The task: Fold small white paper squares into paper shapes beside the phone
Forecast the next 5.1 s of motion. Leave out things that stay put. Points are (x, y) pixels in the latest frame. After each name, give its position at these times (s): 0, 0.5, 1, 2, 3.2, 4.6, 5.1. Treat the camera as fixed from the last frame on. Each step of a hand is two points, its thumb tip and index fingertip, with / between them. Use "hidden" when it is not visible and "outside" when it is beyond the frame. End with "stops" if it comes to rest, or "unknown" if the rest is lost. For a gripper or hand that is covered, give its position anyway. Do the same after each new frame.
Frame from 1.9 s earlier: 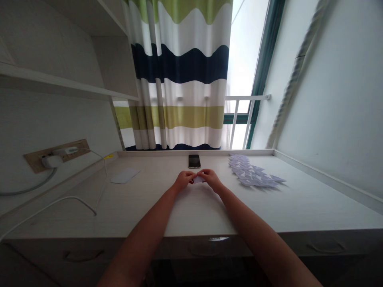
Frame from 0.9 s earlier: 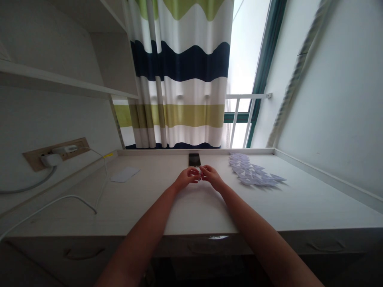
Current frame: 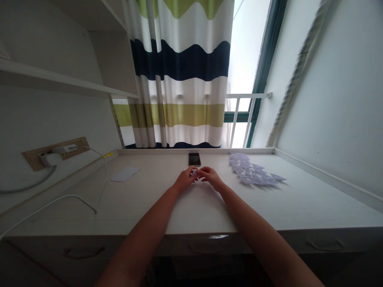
left hand: (200, 174)/(199, 172) (199, 171)/(197, 170) (192, 170)/(193, 169) (194, 172)/(193, 174) (194, 168)/(193, 170) (199, 177)/(198, 167) (198, 176)/(197, 167)
right hand: (197, 171)/(199, 173) (198, 174)/(200, 174) (198, 171)/(201, 171) (198, 173)/(199, 174) (196, 176)/(191, 175) (200, 169)/(199, 172) (198, 172)/(199, 173)

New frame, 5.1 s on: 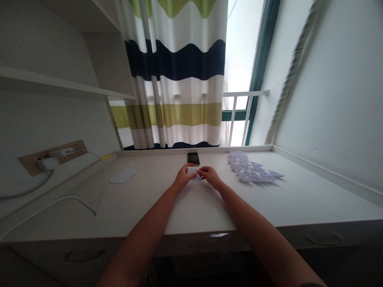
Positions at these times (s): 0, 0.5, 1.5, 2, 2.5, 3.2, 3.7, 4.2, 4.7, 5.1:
small white folded paper: (193, 171) (192, 171) (196, 176) (197, 176) (197, 179) (197, 180) (196, 179) (197, 178) (197, 178) (195, 176)
left hand: (197, 175)/(195, 166) (196, 172)/(192, 164) (196, 171)/(193, 172) (198, 171)/(196, 172) (198, 175)/(196, 175) (200, 178)/(198, 177) (200, 177)/(197, 177) (198, 172)/(199, 176) (199, 173)/(199, 176) (197, 172)/(196, 174)

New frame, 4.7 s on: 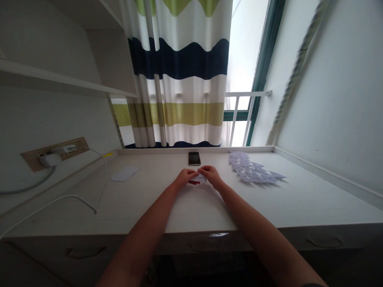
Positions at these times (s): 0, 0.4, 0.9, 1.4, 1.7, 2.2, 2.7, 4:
small white folded paper: (199, 178) (196, 176) (192, 175) (192, 176) (193, 177) (195, 176) (196, 172) (196, 169)
left hand: (201, 172)/(200, 176) (199, 171)/(197, 173) (195, 170)/(193, 171) (195, 172)/(193, 173) (196, 173)/(194, 174) (198, 171)/(198, 173) stops

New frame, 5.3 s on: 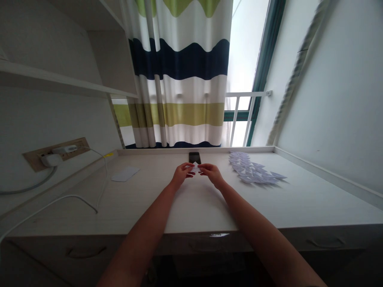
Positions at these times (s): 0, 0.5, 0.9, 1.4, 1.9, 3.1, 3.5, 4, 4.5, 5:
small white folded paper: (195, 168) (197, 168) (197, 168) (197, 168) (197, 169) (198, 169) (197, 174) stops
left hand: (194, 167)/(194, 166) (196, 169)/(196, 166) (194, 168)/(194, 165) (194, 169)/(194, 166) (196, 172)/(196, 167) (196, 169)/(196, 169) (197, 172)/(197, 171) (197, 174)/(197, 175) (196, 172)/(196, 173) (196, 171)/(196, 172)
right hand: (199, 169)/(197, 167) (200, 168)/(199, 166) (201, 168)/(201, 166) (201, 170)/(200, 166) (201, 171)/(200, 168) (201, 168)/(200, 168) (199, 172)/(199, 172) (198, 174)/(198, 175) (199, 171)/(199, 172) (199, 170)/(199, 171)

